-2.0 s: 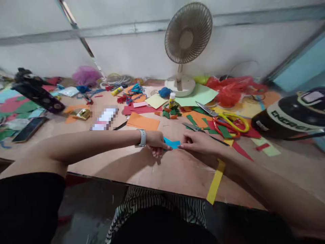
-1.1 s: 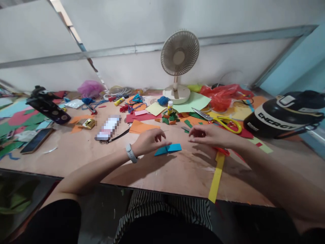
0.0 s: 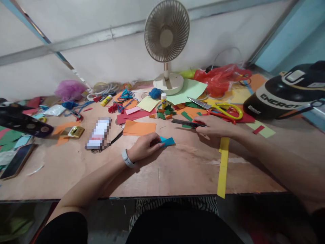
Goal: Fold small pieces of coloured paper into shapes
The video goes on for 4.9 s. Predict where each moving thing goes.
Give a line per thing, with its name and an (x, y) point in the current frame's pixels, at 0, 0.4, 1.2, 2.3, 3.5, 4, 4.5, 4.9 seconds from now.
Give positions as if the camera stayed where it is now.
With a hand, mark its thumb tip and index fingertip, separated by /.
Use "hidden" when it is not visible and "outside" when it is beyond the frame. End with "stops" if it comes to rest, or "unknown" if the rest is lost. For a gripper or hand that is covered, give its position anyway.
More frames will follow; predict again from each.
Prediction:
blue folding paper: (168, 142) (169, 142) (171, 141) (170, 142) hidden (160, 144) (164, 139) (164, 142)
black-handled craft knife: (190, 124) (185, 135) (185, 138) (183, 142) (179, 144) (180, 135) (191, 122) (191, 122)
left hand: (164, 144)/(161, 143) (164, 144)/(161, 144) (163, 166)/(172, 142) (164, 166)/(172, 140) unknown
right hand: (195, 128)/(197, 128) (185, 134)/(194, 135) (187, 142)/(186, 138) (188, 143)/(184, 140) (182, 146)/(178, 142) (182, 137)/(180, 132) (176, 145)/(172, 139) (167, 147)/(163, 140)

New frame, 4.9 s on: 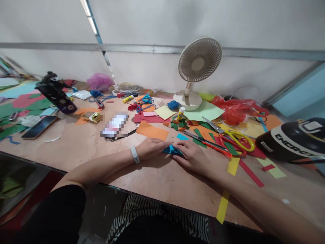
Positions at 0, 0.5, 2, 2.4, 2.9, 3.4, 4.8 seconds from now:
left hand: (165, 149)/(171, 145) (167, 136)/(169, 134) (172, 159)/(173, 152) (171, 159)/(172, 153) (170, 160)/(170, 154) (171, 160)/(172, 153) (168, 159)/(173, 155)
right hand: (175, 156)/(173, 148) (185, 150)/(178, 145) (184, 157)/(181, 155) (183, 160)/(180, 158) (181, 164)/(177, 162) (178, 167)/(178, 166) (176, 172)/(175, 159)

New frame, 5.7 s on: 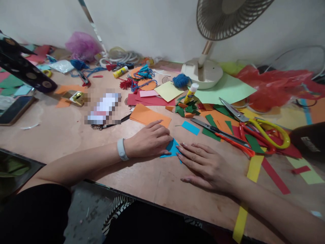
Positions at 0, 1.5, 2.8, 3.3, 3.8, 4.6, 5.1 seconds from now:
blue folding paper: (172, 149) (173, 151) (175, 151) (176, 151) (176, 149) (178, 152) (178, 151)
left hand: (171, 153)/(171, 141) (169, 151)/(179, 142) (170, 153)/(178, 141) (171, 152)/(177, 140) (175, 167)/(179, 150) (174, 164)/(176, 153) (173, 164)/(175, 152)
right hand: (183, 177)/(177, 156) (183, 179)/(176, 156) (183, 178)/(177, 157) (183, 178)/(177, 156) (183, 177)/(178, 156) (190, 157)/(189, 154) (174, 146)/(189, 148)

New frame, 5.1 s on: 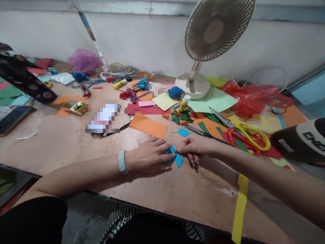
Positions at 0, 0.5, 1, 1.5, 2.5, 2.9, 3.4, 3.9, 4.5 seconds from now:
blue folding paper: (176, 157) (176, 157) (176, 157) (175, 157) (176, 157) (177, 158) (183, 152) (181, 150) (180, 151)
left hand: (172, 169)/(173, 158) (171, 168)/(172, 159) (171, 169)/(173, 159) (171, 169)/(173, 159) (171, 170)/(173, 158) (172, 173)/(181, 155) (174, 173)/(177, 157) stops
right hand: (172, 152)/(186, 153) (172, 147)/(182, 150) (171, 140)/(179, 149) (171, 148)/(184, 157) (176, 157)/(192, 172) (179, 161)/(197, 167) (193, 153)/(189, 149) (195, 159)/(186, 153) unknown

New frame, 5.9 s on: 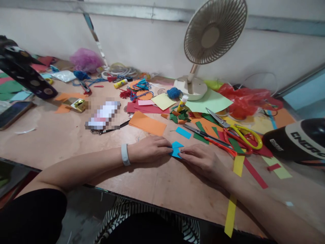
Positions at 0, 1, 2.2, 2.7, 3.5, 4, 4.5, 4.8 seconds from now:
blue folding paper: (176, 150) (182, 146) stops
left hand: (169, 155)/(173, 152) (174, 188)/(186, 153) (178, 183)/(185, 154) (177, 181)/(183, 154) stops
right hand: (185, 158)/(178, 156) (188, 145)/(187, 147) (184, 143)/(186, 146) (184, 143)/(187, 146) (185, 142)/(187, 145) stops

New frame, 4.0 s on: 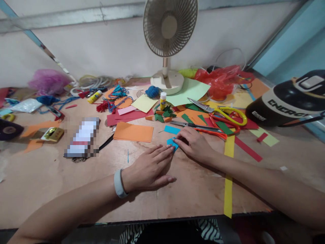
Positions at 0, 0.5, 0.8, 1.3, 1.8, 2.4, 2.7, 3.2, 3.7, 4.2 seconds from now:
left hand: (176, 183)/(177, 155) (175, 184)/(177, 153) (175, 184)/(176, 155) (175, 184)/(175, 156) (165, 168)/(175, 156) (168, 176)/(174, 156) (168, 175)/(173, 156) (170, 178)/(174, 157) stops
right hand: (175, 139)/(178, 141) (175, 139)/(178, 141) (174, 137)/(178, 139) (177, 156)/(169, 142) (177, 154)/(169, 141) (180, 151)/(169, 140) (180, 151)/(169, 140) (176, 150)/(168, 141) (175, 147)/(170, 131) (176, 144)/(171, 129)

